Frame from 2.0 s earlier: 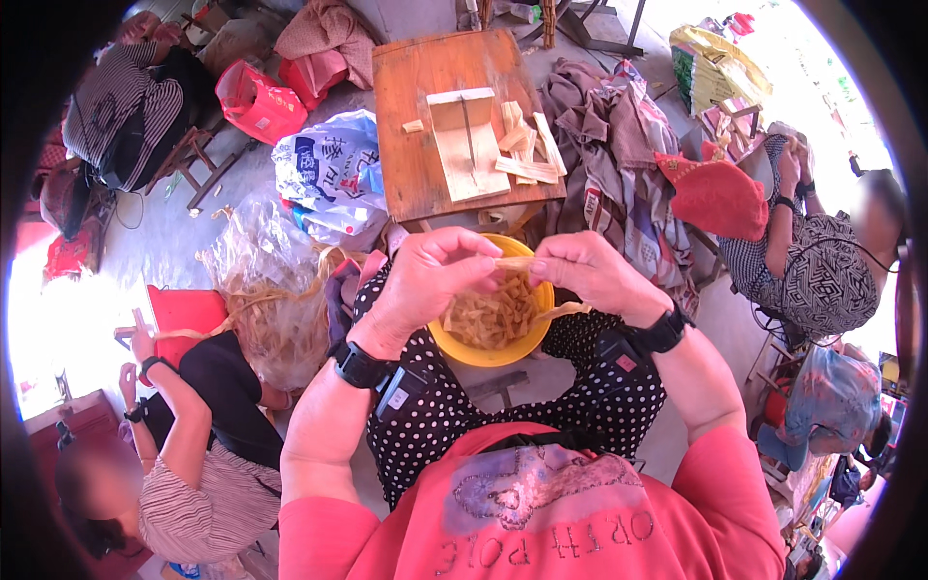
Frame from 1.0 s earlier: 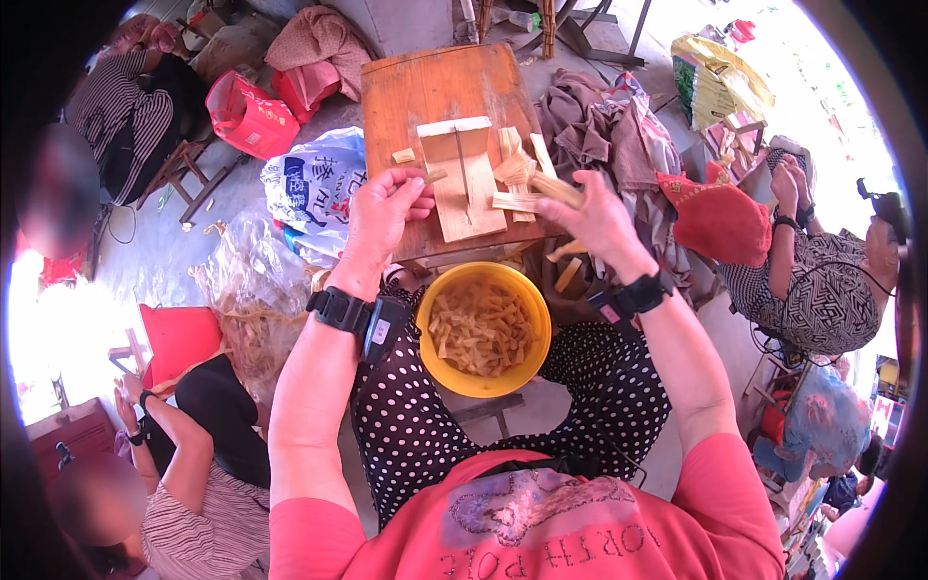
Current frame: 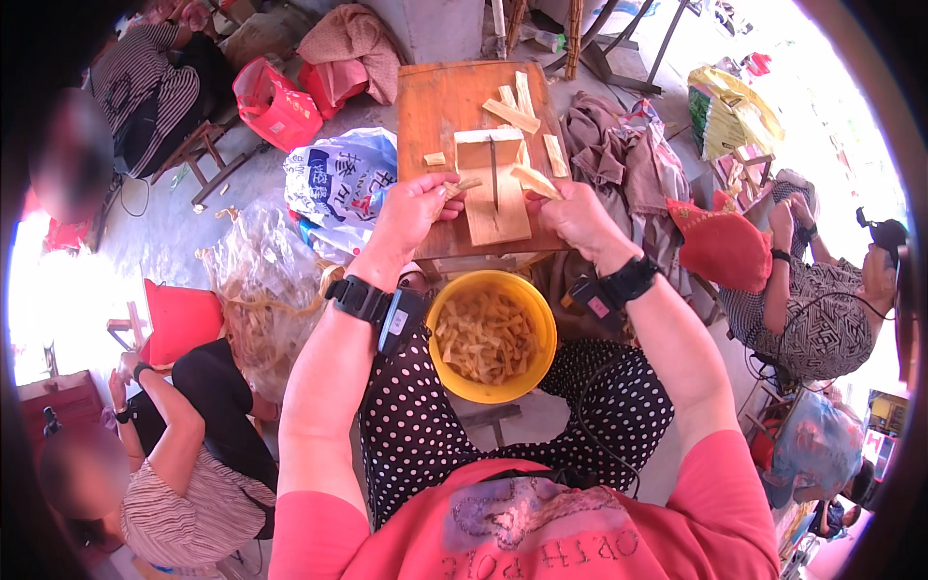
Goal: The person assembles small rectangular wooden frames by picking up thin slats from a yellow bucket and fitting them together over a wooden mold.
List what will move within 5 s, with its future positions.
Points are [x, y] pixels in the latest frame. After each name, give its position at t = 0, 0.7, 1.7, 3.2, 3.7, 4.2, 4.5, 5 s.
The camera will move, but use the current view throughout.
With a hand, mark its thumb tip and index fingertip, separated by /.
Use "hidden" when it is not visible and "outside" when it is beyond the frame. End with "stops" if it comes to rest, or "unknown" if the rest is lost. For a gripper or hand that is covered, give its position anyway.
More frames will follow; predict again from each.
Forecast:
long pale yellow strip: [536, 181] [573, 450] [566, 518] [580, 451] [561, 423] [567, 430] [565, 430] [577, 445]
left hand: [445, 195]/[459, 186] [548, 467]/[570, 445] [554, 534]/[571, 531] [575, 478]/[584, 468] [560, 446]/[548, 440] [558, 429]/[564, 416] [518, 427]/[532, 418] [552, 457]/[562, 439]
right hand: [546, 206]/[535, 201] [564, 454]/[560, 436] [575, 522]/[571, 518] [580, 456]/[563, 438] [566, 434]/[555, 412] [568, 432]/[571, 412] [587, 446]/[586, 440] [592, 449]/[586, 454]

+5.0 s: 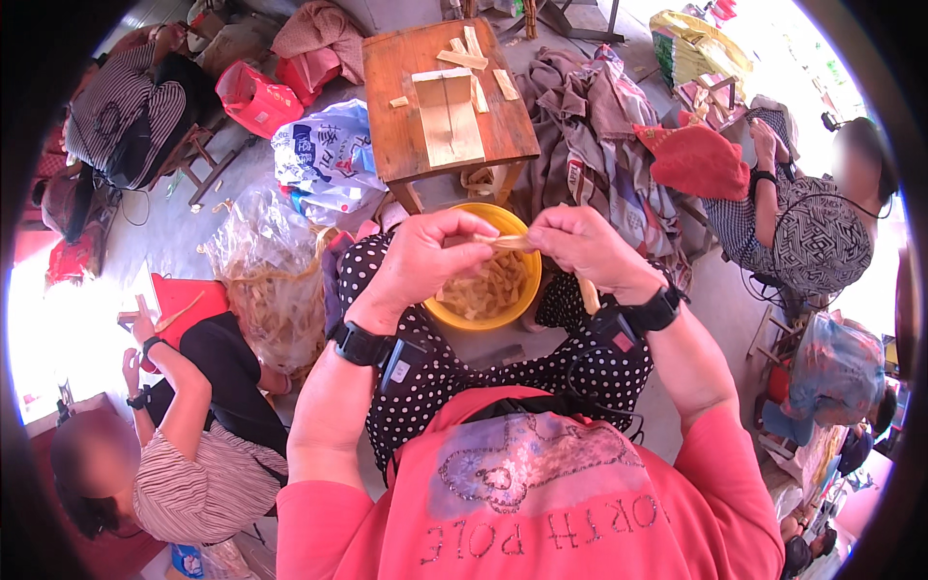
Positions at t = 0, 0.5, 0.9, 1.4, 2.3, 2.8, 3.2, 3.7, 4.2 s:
long pale yellow strip: [512, 242] [491, 230] [498, 257] [551, 308] [480, 438] [427, 407] [391, 378] [497, 413] [511, 396]
left hand: [489, 255]/[496, 237] [457, 233]/[467, 242] [442, 252]/[445, 267] [515, 383]/[533, 352] [474, 437]/[501, 423] [411, 414]/[428, 395] [417, 413]/[425, 376] [457, 426]/[452, 397] [465, 411]/[474, 389]
right hand: [527, 243]/[529, 259] [513, 239]/[511, 262] [531, 261]/[538, 288] [572, 281]/[546, 278] [515, 411]/[494, 407] [510, 414]/[483, 384] [469, 413]/[451, 408] [491, 412]/[476, 411] [474, 411]/[484, 408]

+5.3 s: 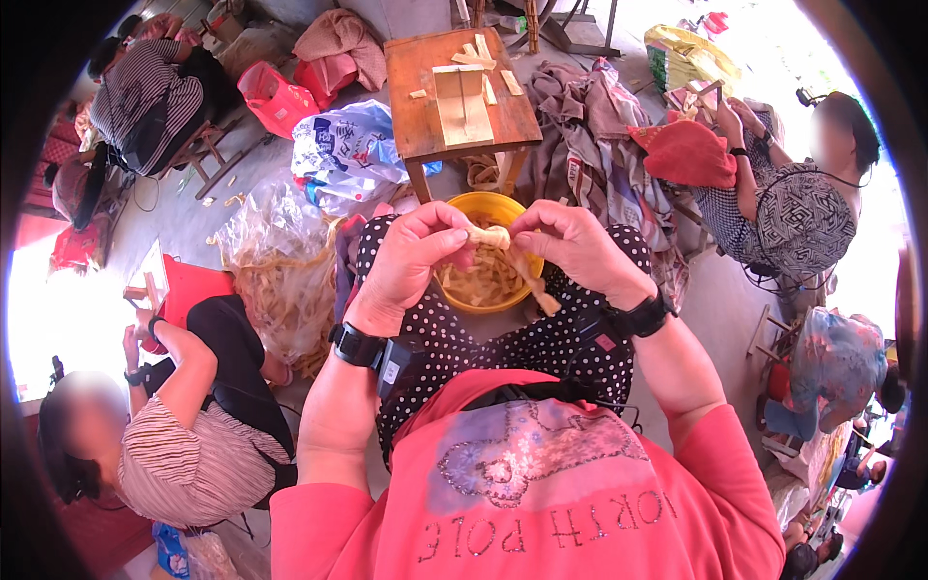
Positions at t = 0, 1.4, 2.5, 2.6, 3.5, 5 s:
long pale yellow strip: [508, 249] [472, 108] [461, 72] [476, 72] [482, 111] [579, 220]
short knotted yellow strip piece: hidden hidden [446, 75] [446, 75] [438, 131] hidden
left hand: [460, 238]/[465, 233] [459, 109]/[463, 108] [443, 74]/[444, 77] [443, 75]/[443, 77] [431, 134]/[439, 145] [566, 236]/[574, 214]
right hand: [516, 250]/[510, 236] [483, 110]/[481, 112] [477, 75]/[480, 76] [479, 76]/[481, 77] [480, 119]/[481, 135] [589, 236]/[595, 227]

